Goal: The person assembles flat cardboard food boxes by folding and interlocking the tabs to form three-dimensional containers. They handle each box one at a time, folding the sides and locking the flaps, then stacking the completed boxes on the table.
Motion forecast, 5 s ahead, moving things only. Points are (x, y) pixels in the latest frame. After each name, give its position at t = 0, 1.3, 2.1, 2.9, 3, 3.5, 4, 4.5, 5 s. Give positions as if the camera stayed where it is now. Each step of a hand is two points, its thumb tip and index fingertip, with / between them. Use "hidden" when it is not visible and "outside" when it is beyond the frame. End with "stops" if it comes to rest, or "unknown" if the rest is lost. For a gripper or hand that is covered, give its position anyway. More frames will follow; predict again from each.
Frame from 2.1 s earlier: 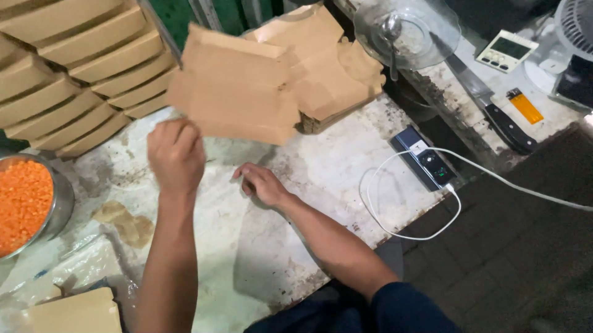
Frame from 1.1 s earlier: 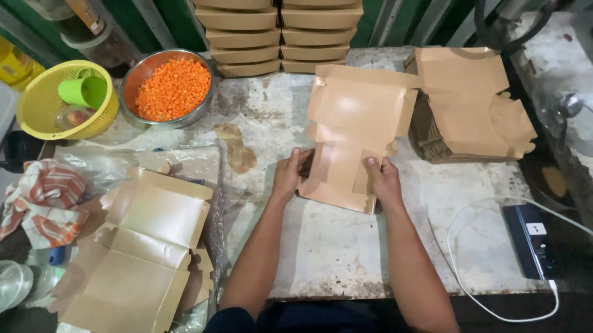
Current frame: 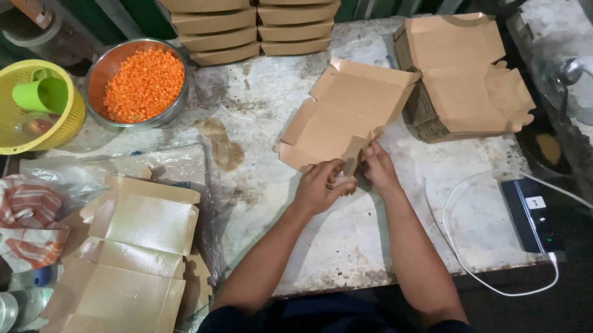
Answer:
brown cardboard food box: (345, 116) (296, 108) (299, 110) (305, 108) (305, 107) (304, 117) (318, 111) (287, 127) (272, 157)
left hand: (354, 185)/(342, 162) (327, 158)/(327, 158) (337, 166)/(336, 170) (342, 170)/(340, 157) (338, 181)/(338, 154) (328, 177)/(331, 171) (289, 150)/(292, 131) (324, 164)/(322, 162) (322, 166)/(328, 164)
right hand: (368, 149)/(362, 141) (337, 164)/(341, 165) (340, 165)/(343, 163) (349, 174)/(345, 153) (344, 169)/(346, 149) (331, 176)/(337, 156) (368, 158)/(372, 142) (344, 164)/(344, 164) (333, 170)/(337, 169)

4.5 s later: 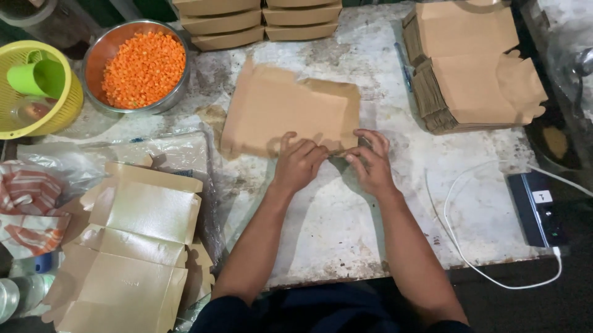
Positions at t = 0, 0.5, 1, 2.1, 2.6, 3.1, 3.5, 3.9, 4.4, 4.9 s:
brown cardboard food box: (291, 115) (275, 145) (276, 146) (276, 144) (272, 145) (308, 112) (308, 117) (336, 92) (334, 94) (369, 103)
left hand: (328, 154)/(326, 151) (326, 155)/(332, 153) (326, 156)/(332, 157) (334, 160)/(340, 159) (332, 161)/(339, 162) (329, 153)/(318, 138) (335, 166)/(329, 165) (332, 154)/(322, 151) (335, 152)/(320, 145) (336, 151)/(335, 146)
right hand: (348, 154)/(348, 154) (337, 160)/(342, 159) (338, 156)/(349, 154) (341, 162)/(350, 157) (342, 163)/(346, 153) (369, 150)/(379, 130) (347, 147)/(344, 144) (359, 148)/(360, 146) (350, 152)/(351, 148) (350, 153)/(347, 151)

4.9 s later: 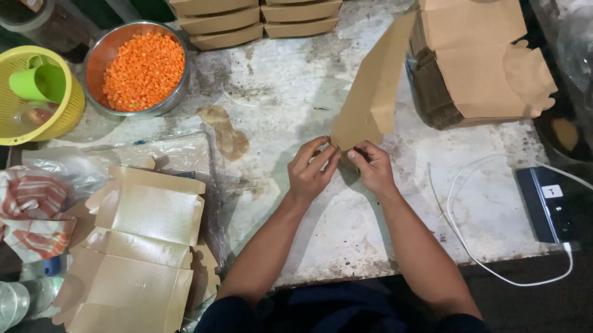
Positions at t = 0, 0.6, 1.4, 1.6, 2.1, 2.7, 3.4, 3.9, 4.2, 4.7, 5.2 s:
brown cardboard food box: (371, 100) (374, 126) (358, 114) (357, 115) (361, 116) (369, 119) (366, 115) (325, 137) (330, 133) (317, 138) (298, 150)
left hand: (338, 151)/(336, 145) (327, 147)/(324, 148) (329, 148)/(330, 133) (323, 148)/(328, 133) (318, 147)/(331, 136) (325, 149)/(333, 140) (329, 145)/(328, 147) (280, 135)/(281, 139) (293, 132)/(289, 128) (284, 143)/(272, 144) (349, 151)/(347, 150)
right hand: (352, 151)/(349, 149) (353, 158)/(353, 147) (348, 157)/(352, 166) (352, 160)/(362, 176) (354, 153)/(350, 159) (349, 157)/(345, 152) (335, 164)/(339, 146) (397, 135)/(419, 123) (366, 141)/(375, 121) (361, 144)/(373, 138) (355, 147)/(354, 150)

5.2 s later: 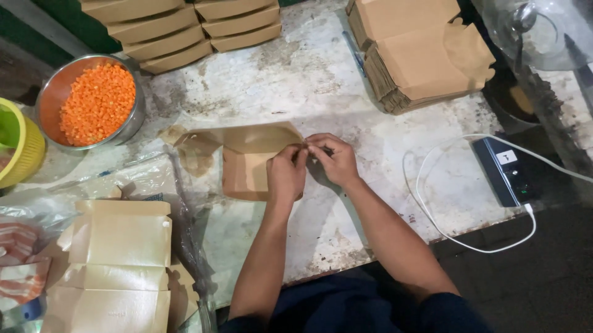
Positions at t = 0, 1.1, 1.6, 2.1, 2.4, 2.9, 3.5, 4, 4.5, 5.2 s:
left hand: (304, 150)/(304, 149) (279, 159)/(283, 153) (262, 157)/(272, 153) (287, 162)/(284, 154) (287, 162)/(289, 156) (283, 165)/(287, 158) (290, 165)/(288, 158) (296, 162)/(292, 157) (285, 163)/(287, 156) (298, 166)/(287, 156)
right hand: (309, 146)/(309, 148) (305, 155)/(311, 149) (306, 156)/(312, 152) (299, 160)/(303, 150) (298, 162)/(303, 154) (302, 157)/(305, 154) (299, 163)/(304, 159) (302, 160)/(307, 159) stops

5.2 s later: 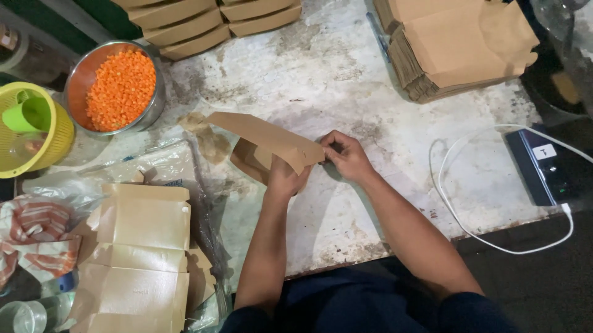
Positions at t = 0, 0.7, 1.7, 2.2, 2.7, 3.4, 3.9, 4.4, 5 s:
brown cardboard food box: (267, 146) (278, 129) (315, 152) (314, 158) (309, 165) (287, 170) (287, 168) (291, 184) (288, 186)
left hand: (316, 156)/(305, 145) (311, 160)/(309, 167) (279, 138)/(277, 126) (282, 141)/(283, 140) (343, 148)/(327, 148) (331, 151)/(332, 148) (337, 153)/(337, 154) (335, 157)/(338, 155) (328, 163)/(337, 152)
right hand: (320, 147)/(321, 148) (317, 161)/(321, 136) (346, 124)/(351, 130) (345, 126)/(352, 121) (364, 130)/(365, 124) (349, 146)/(346, 143) (341, 149)/(341, 142) (342, 149)/(338, 146) (335, 154)/(336, 134)

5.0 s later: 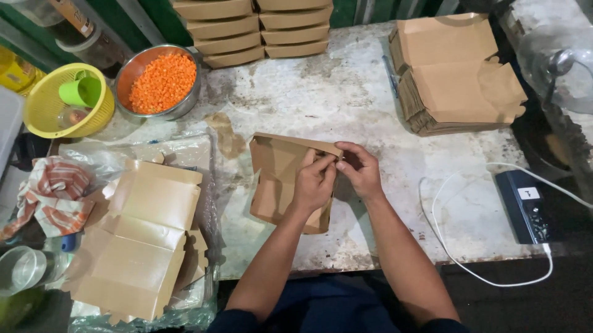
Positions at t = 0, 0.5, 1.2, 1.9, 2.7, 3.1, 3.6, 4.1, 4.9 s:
brown cardboard food box: (292, 180) (320, 169) (342, 161) (359, 131) (359, 134) (364, 133) (365, 134) (362, 130) (327, 127)
left hand: (331, 164)/(340, 155) (278, 152)/(284, 138) (298, 155)/(305, 134) (324, 158)/(323, 153) (329, 156)/(329, 152) (329, 154)/(333, 149) (332, 153)/(334, 151) (337, 157)/(337, 154) (296, 144)/(288, 133)
right hand: (338, 161)/(341, 144) (355, 149)/(359, 136) (314, 179)/(322, 151) (338, 153)/(343, 156) (348, 151)/(346, 156) (350, 152)/(348, 154) (348, 154)/(345, 153) (347, 154)/(348, 150) (398, 139)/(403, 134)

